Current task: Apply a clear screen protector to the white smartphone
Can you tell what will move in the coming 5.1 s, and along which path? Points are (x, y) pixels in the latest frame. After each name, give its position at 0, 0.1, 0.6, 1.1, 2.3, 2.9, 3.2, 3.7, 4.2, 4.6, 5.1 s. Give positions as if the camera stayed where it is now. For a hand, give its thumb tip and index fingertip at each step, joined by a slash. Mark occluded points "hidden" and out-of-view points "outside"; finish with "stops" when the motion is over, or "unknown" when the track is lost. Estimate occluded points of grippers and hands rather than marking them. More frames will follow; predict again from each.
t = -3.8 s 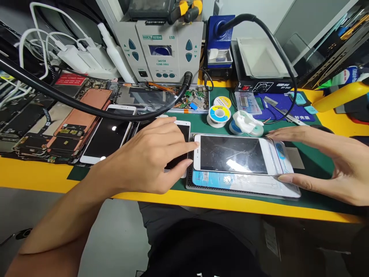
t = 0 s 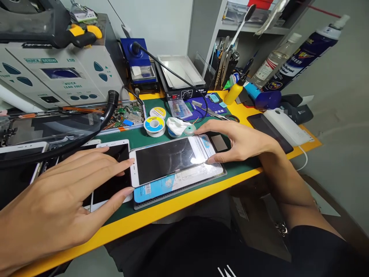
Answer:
left hand: (120, 186)/(135, 163) (120, 185)/(138, 162) (122, 182)/(137, 166) (131, 184)/(135, 166) (128, 184)/(131, 155) (126, 186)/(130, 154) (128, 185)/(131, 155) (127, 188)/(131, 154) (126, 191)/(129, 150) (128, 192)/(129, 150) (91, 169)/(108, 137)
right hand: (210, 163)/(192, 137) (210, 163)/(192, 137) (209, 163)/(194, 137) (210, 163)/(194, 136) (204, 166)/(190, 139) (204, 166)/(190, 140) (205, 166)/(190, 140) (204, 166)/(189, 139) (204, 166)/(190, 138) (204, 166)/(190, 137) (207, 156)/(195, 135)

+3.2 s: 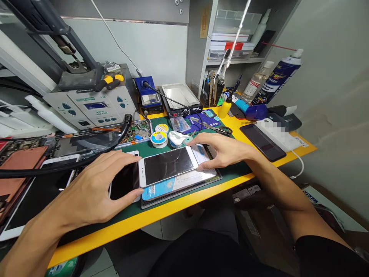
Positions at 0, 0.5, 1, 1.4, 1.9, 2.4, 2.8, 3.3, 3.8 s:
left hand: (137, 186)/(140, 161) (137, 188)/(141, 160) (136, 190)/(139, 157) (137, 191)/(139, 158) (114, 169)/(125, 148) (135, 163)/(135, 155) (151, 173)/(150, 151) (157, 174)/(151, 150) (135, 191)/(134, 149)
right hand: (199, 169)/(186, 148) (198, 170)/(186, 148) (198, 170)/(187, 147) (198, 169)/(187, 146) (200, 160)/(190, 144) (195, 137)/(196, 139) (186, 152)/(185, 143) (189, 158)/(188, 146) (189, 155)/(188, 147)

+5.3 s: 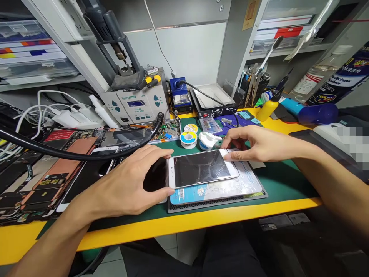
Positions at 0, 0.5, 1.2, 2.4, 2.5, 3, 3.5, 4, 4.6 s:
white cleaning wipe: (209, 139) (209, 139) (207, 138) (214, 147) (198, 144) (205, 131) (191, 145) (188, 137) (189, 135)
left hand: (171, 189)/(173, 153) (170, 189)/(173, 154) (175, 192)/(175, 154) (169, 166)/(171, 150) (177, 163)/(178, 148) (197, 152)/(195, 128) (185, 131)/(187, 139) (180, 126)/(183, 136) (169, 118)/(171, 127)
right hand: (224, 158)/(225, 152) (237, 136)/(235, 135) (204, 140)/(206, 137) (208, 131)/(225, 144) (200, 125)/(220, 139) (202, 108)/(221, 123) (197, 118)/(209, 135) (197, 125)/(192, 132) (208, 133)/(194, 104)

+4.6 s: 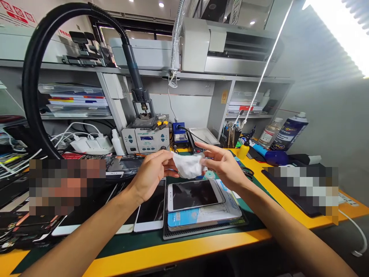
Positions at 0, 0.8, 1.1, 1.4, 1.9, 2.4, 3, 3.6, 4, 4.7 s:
white cleaning wipe: (188, 165) (189, 165) (189, 166) (188, 167) (188, 169) (194, 182) (191, 182) (187, 181) (184, 178) (189, 169)
left hand: (176, 153)/(176, 159) (185, 166)/(184, 161) (183, 165)/(184, 165) (180, 162)/(179, 171) (180, 162)/(174, 170) (191, 178)/(184, 186) (192, 177)/(184, 185) (187, 172)/(180, 184) (186, 175)/(184, 179) (194, 173)/(186, 171)
right hand: (200, 164)/(192, 145) (198, 159)/(195, 151) (197, 160)/(193, 153) (195, 160)/(195, 161) (199, 161)/(201, 163) (198, 168)/(196, 165) (194, 175)/(193, 170) (195, 168)/(186, 166) (196, 166)/(191, 162) (194, 168)/(197, 168)

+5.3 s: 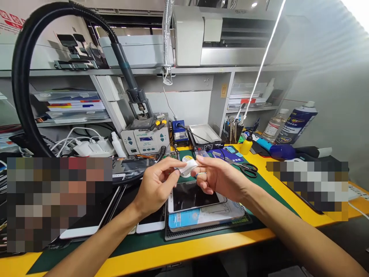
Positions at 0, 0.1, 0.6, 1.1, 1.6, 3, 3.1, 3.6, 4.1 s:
white cleaning wipe: (188, 168) (191, 165) (198, 160) (214, 154) (210, 163) (209, 176) (208, 176) (209, 178) (214, 188)
left hand: (180, 172)/(188, 167) (181, 177)/(190, 167) (185, 182)/(193, 173) (176, 175)/(179, 171) (176, 209)/(182, 193) (166, 211)/(170, 180) stops
right hand: (196, 156)/(192, 168) (192, 164)/(193, 171) (198, 157)/(200, 162) (211, 153)/(216, 156) (210, 164)/(209, 167) (211, 176)/(211, 178) (211, 176)/(210, 177) (212, 179)/(211, 180) (218, 189)/(215, 189)

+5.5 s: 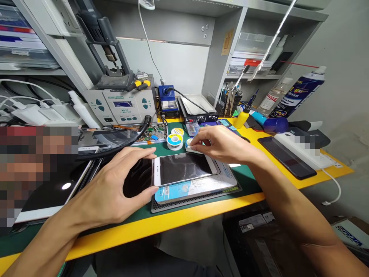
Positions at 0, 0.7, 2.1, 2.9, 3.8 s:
white cleaning wipe: (190, 148) (190, 175) (175, 155) (170, 172) (165, 185)
right hand: (194, 147)/(190, 150) (195, 177)/(190, 181) (178, 153)/(178, 156) (175, 173)/(175, 176) (173, 183)/(167, 188)

